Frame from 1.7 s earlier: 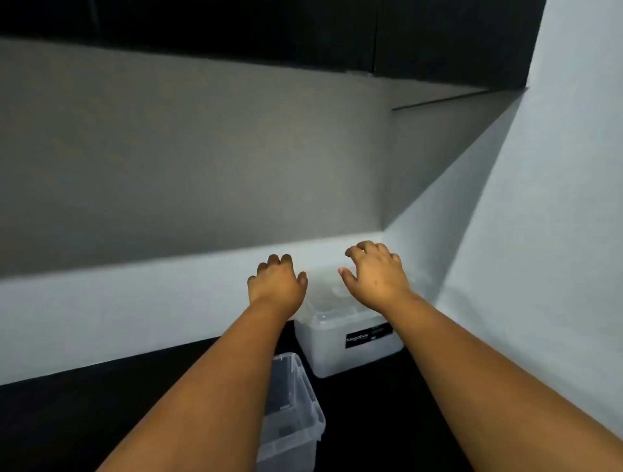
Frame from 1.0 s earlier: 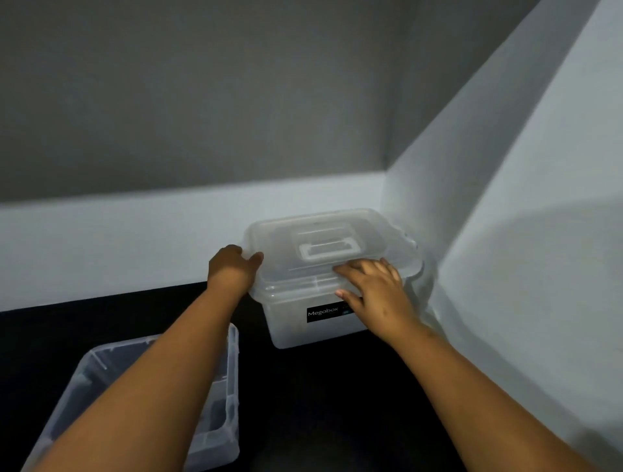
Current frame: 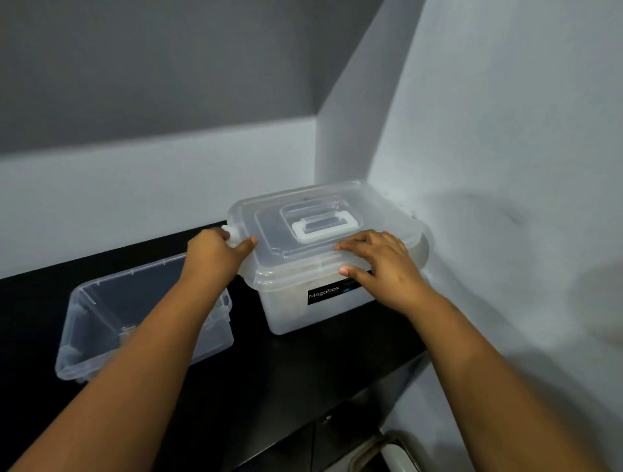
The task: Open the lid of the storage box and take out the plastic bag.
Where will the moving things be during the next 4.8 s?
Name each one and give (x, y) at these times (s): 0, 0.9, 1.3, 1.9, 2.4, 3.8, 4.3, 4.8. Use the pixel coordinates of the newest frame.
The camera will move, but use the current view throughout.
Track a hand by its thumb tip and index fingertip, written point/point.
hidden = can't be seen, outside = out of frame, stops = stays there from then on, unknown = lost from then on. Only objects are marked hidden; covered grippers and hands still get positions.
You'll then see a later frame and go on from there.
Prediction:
large clear Megabox storage box: (326, 277) (341, 314) (338, 319) stops
clear lid with white handle: (323, 228) (344, 269) (338, 272) (339, 274) (341, 276) (331, 243) (184, 176) (124, 212)
left hand: (255, 235)/(225, 230) (239, 277)/(225, 285) (227, 289)/(222, 313) (222, 296)/(217, 320) (218, 305)/(212, 329) (212, 254)/(199, 291) (50, 182)/(45, 220) (38, 221)/(32, 249)
right hand: (341, 266)/(336, 242) (421, 226)/(418, 216) (413, 224)/(423, 237) (418, 228)/(424, 241) (424, 234)/(421, 234) (393, 199)/(417, 218) (269, 146)/(291, 153) (210, 196)/(210, 190)

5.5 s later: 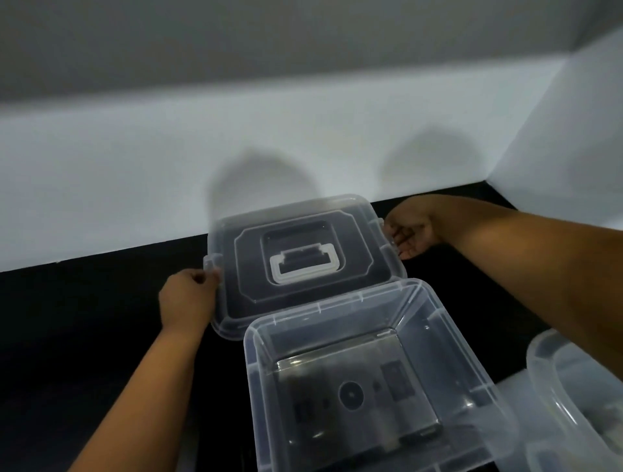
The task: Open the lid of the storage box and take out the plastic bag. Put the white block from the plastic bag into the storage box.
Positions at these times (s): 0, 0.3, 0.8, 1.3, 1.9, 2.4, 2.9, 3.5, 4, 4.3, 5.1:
large clear Megabox storage box: (574, 414) (574, 414) (574, 414) (574, 414) (574, 414) (574, 414) (574, 414) (602, 380) (579, 306) (568, 270) (508, 207)
clear lid with white handle: (303, 260) (304, 264) (316, 269) stops
clear plastic bag of white packets: (608, 428) (608, 428) (608, 428) (608, 428) outside outside outside outside outside outside (485, 367)
left hand: (216, 265)/(216, 279) (221, 271)/(221, 288) (237, 227)/(226, 238) outside outside outside outside outside outside outside (548, 389)/(509, 384)
right hand: (389, 238)/(385, 241) (389, 240)/(380, 244) (376, 217)/(379, 224) outside outside/(611, 419) outside unknown

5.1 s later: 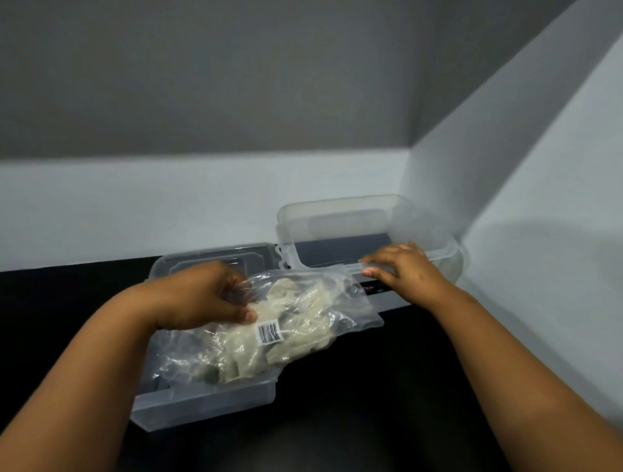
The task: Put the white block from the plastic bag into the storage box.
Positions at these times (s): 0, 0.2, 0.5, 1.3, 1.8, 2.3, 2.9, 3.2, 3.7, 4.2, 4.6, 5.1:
large clear Megabox storage box: (365, 245) (361, 241) (355, 238) (349, 244) stops
clear plastic bag of white packets: (268, 326) (271, 320) (281, 310) outside (344, 471) (370, 433) (381, 422) (381, 421) (378, 434) (396, 412) (373, 423) (380, 407)
left hand: (259, 316)/(242, 314) (264, 309)/(251, 308) (274, 299)/(259, 295) outside/(319, 465) (350, 434)/(347, 394) (353, 470)/(356, 461) (359, 452)/(360, 436) (359, 453)/(361, 437) (360, 454)/(357, 446) (385, 410)/(384, 401) outside outside
right hand: (364, 269)/(361, 256) (360, 261)/(357, 253) (355, 251)/(353, 246) outside/(352, 435) outside/(370, 428) (403, 471)/(410, 410) outside/(377, 471) outside (426, 380)/(425, 388) (442, 324)/(437, 331) (439, 365)/(439, 374) (416, 402)/(412, 410)

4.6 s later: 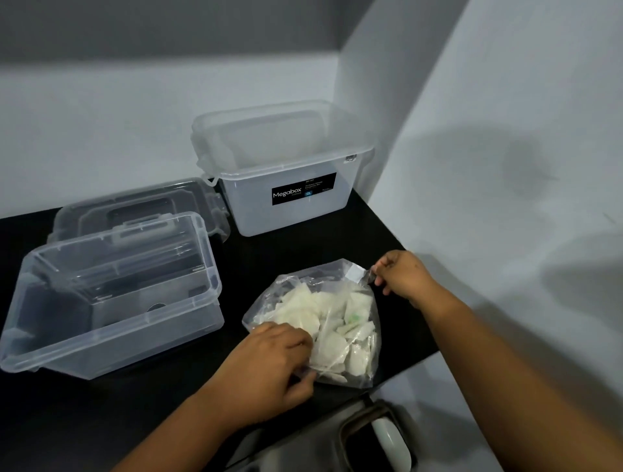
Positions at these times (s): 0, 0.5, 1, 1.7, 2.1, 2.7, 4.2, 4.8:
clear plastic bag of white packets: (319, 323) (322, 307) (323, 315) (325, 299) stops
white tea-bag-like block: hidden hidden (335, 311) (338, 290) (307, 288) (296, 294) outside (64, 279)
white tea-bag-like block: hidden hidden hidden hidden hidden (326, 301) (95, 298) (104, 322)
left hand: (318, 374)/(306, 373) (341, 353)/(342, 364) (329, 345)/(338, 346) (333, 297)/(329, 297) (294, 276)/(297, 274) (287, 282)/(289, 279) outside/(2, 252) (60, 264)/(68, 259)
right hand: (376, 265)/(376, 273) (353, 295)/(350, 303) (339, 304)/(334, 303) (347, 286)/(348, 284) (340, 288)/(331, 286) (325, 292)/(324, 292) (92, 286)/(96, 282) (131, 244)/(145, 241)

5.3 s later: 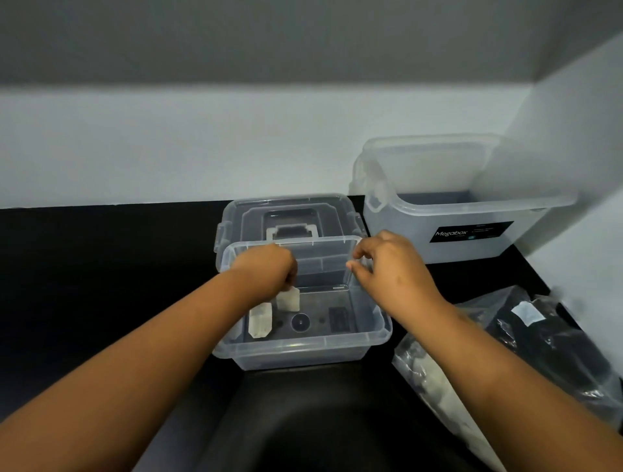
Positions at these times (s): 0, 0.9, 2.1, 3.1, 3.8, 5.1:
white tea-bag-like block: (288, 299) (287, 285) stops
white tea-bag-like block: (260, 319) (257, 320) (255, 295) stops
white tea-bag-like block: hidden hidden hidden (490, 365) (496, 364) (570, 349)
white block with green tag: (523, 400) (523, 400) (523, 400) (523, 400) (523, 400) (511, 371)
left hand: (288, 280)/(292, 279) (233, 248)/(229, 238) (227, 258)/(223, 247) (369, 246)/(363, 237) (495, 328)/(498, 326) (519, 360)/(514, 356)
right hand: (348, 258)/(353, 253) (270, 326)/(267, 326) (262, 281)/(262, 286) (409, 269)/(418, 267) (494, 348)/(475, 331) (572, 340)/(570, 342)

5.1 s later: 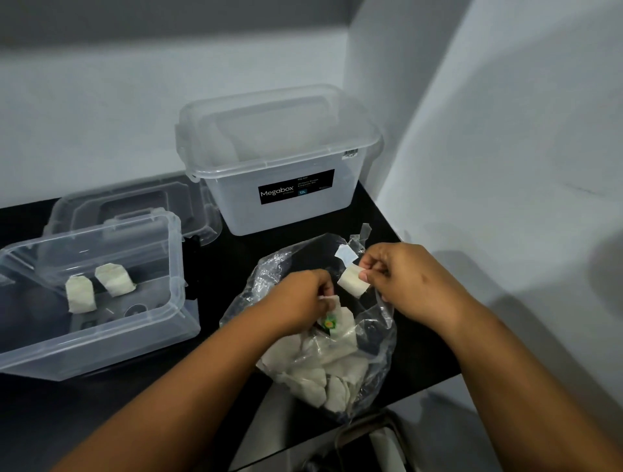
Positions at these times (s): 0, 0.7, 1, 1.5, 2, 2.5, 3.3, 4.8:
white tea-bag-like block: (353, 280) (347, 280) (346, 279) (329, 260) (154, 220) (87, 281) (64, 295) hidden
white block with green tag: (330, 311) (323, 314) (323, 314) (308, 287) (107, 240) (40, 273) (16, 275) hidden
left hand: (335, 300)/(331, 297) (326, 322)/(321, 305) (320, 318)/(322, 308) (304, 274)/(311, 275) (111, 227)/(116, 216) (35, 264)/(45, 255) (16, 265)/(25, 257) (161, 211)/(148, 223)
right hand: (361, 271)/(359, 273) (354, 272)/(352, 273) (352, 272)/(350, 274) (335, 251)/(335, 253) (170, 204)/(173, 206) (103, 270)/(101, 268) (89, 265)/(96, 263) (295, 253)/(303, 259)

